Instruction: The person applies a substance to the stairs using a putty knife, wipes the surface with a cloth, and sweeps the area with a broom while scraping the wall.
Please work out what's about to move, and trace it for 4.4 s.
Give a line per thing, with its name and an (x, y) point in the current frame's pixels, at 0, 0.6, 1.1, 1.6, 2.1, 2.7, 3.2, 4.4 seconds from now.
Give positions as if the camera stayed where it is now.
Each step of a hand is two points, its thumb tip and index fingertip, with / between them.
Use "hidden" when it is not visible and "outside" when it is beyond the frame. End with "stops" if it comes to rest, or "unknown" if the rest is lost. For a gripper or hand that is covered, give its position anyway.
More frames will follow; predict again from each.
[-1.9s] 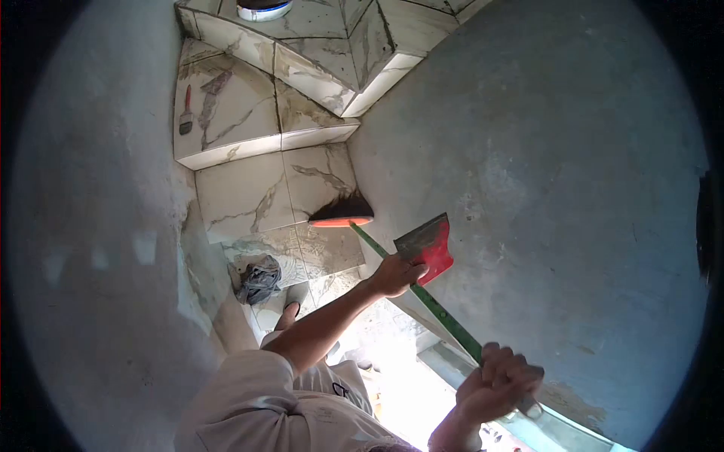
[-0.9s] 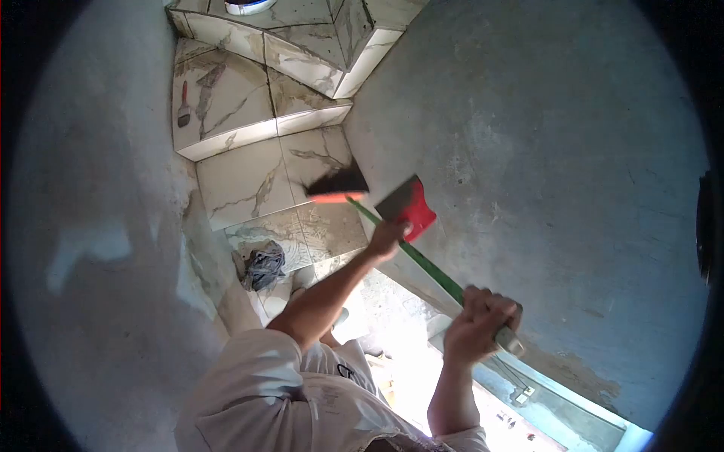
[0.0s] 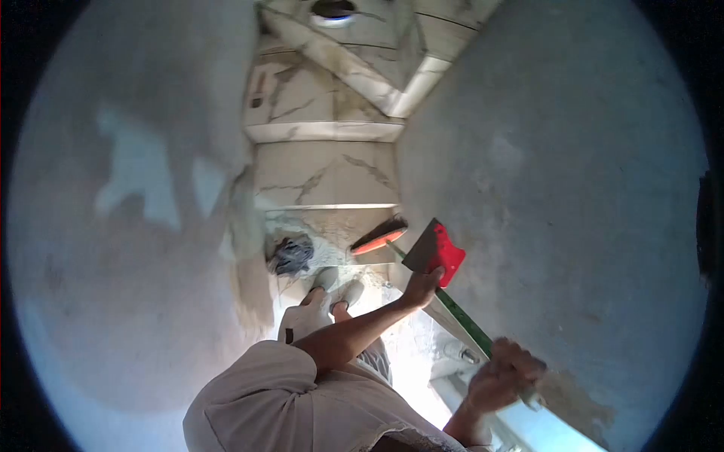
green-handled broom with orange head: (436, 290) (340, 197) (301, 152) (300, 142) (338, 154) (392, 179) (400, 180) (415, 211)
wide putty knife with red handle: (436, 253) (342, 168) (298, 131) (303, 121) (352, 129) (417, 159) (414, 159) (427, 190)
left hand: (441, 265)/(443, 263) (344, 180)/(343, 181) (309, 135)/(311, 137) (311, 125)/(315, 125) (359, 142)/(355, 125) (419, 175)/(416, 176) (413, 168)/(415, 171) (429, 205)/(433, 206)
right hand: (524, 361)/(511, 361) (405, 187)/(406, 199) (377, 97)/(373, 116) (379, 85)/(370, 106) (453, 127)/(439, 155) (504, 198)/(489, 214) (491, 201)/(475, 211) (500, 275)/(476, 280)

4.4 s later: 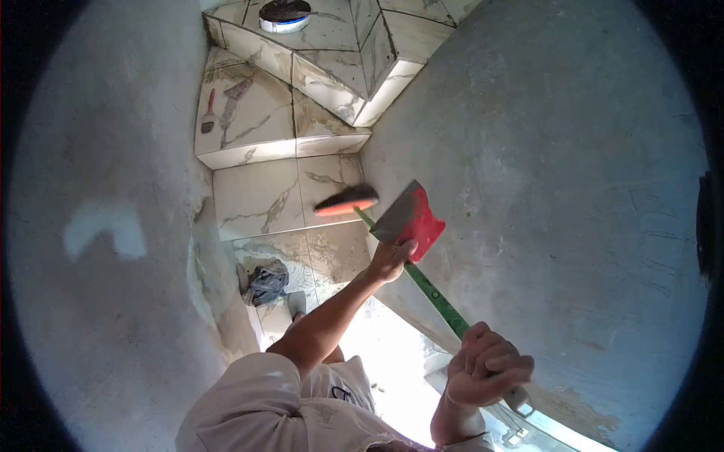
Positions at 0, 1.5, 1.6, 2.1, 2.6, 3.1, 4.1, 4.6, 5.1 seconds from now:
green-handled broom with orange head: (406, 263) (391, 218) (399, 233) (412, 262) (408, 330) (385, 309) (269, 272) (290, 174) (274, 151)
wide putty knife with red handle: (411, 221) (391, 181) (401, 196) (411, 210) (407, 272) (388, 262) (262, 217) (272, 142) (263, 128)
left hand: (415, 240)/(418, 237) (402, 193)/(405, 193) (407, 210)/(408, 213) (418, 230)/(419, 231) (417, 291)/(420, 286) (398, 279)/(396, 276) (275, 221)/(274, 203) (300, 154)/(288, 147) (283, 136)/(282, 136)
right hand: (519, 360)/(491, 359) (480, 266)/(475, 264) (495, 273)/(476, 275) (505, 359)/(494, 341) (530, 421)/(506, 418) (487, 354)/(468, 363) (374, 299)/(356, 307) (361, 82)/(355, 112) (342, 55)/(334, 68)

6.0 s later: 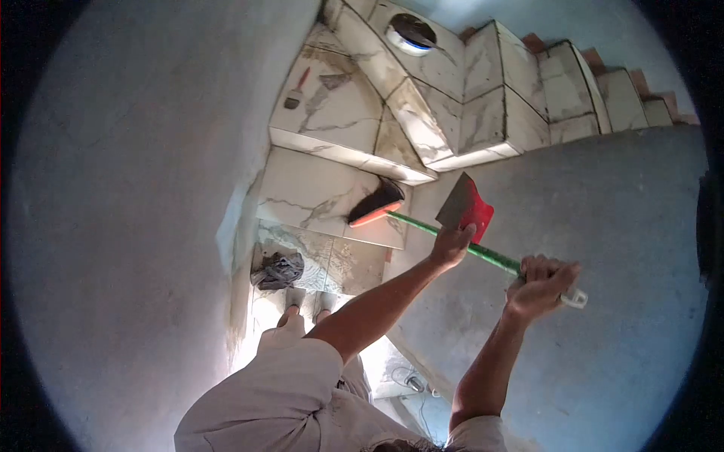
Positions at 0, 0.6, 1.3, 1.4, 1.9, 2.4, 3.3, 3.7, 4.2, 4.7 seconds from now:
green-handled broom with orange head: (464, 244) (475, 298) (457, 357) (464, 372) (465, 331) (487, 428) (478, 410) (558, 418) (551, 297) (492, 230)
wide putty knife with red handle: (465, 209) (486, 267) (470, 330) (471, 338) (449, 277) (415, 314) (292, 307) (304, 353) (297, 399) (283, 441)
left hand: (471, 225)/(472, 220) (483, 285)/(485, 279) (466, 344)/(462, 342) (469, 356)/(465, 352) (457, 288)/(457, 288) (425, 334)/(417, 334) (307, 323)/(305, 313) (319, 369)/(319, 364) (315, 405)/(318, 394) (306, 439)/(305, 426)
right hand: (575, 262)/(553, 277) (564, 360)/(541, 360) (530, 400)/(514, 405) (537, 416)/(520, 419) (538, 368)/(522, 372) (540, 416)/(528, 420) (571, 407)/(562, 403) (632, 392)/(621, 392) (643, 249)/(630, 243) (551, 180)/(548, 176)

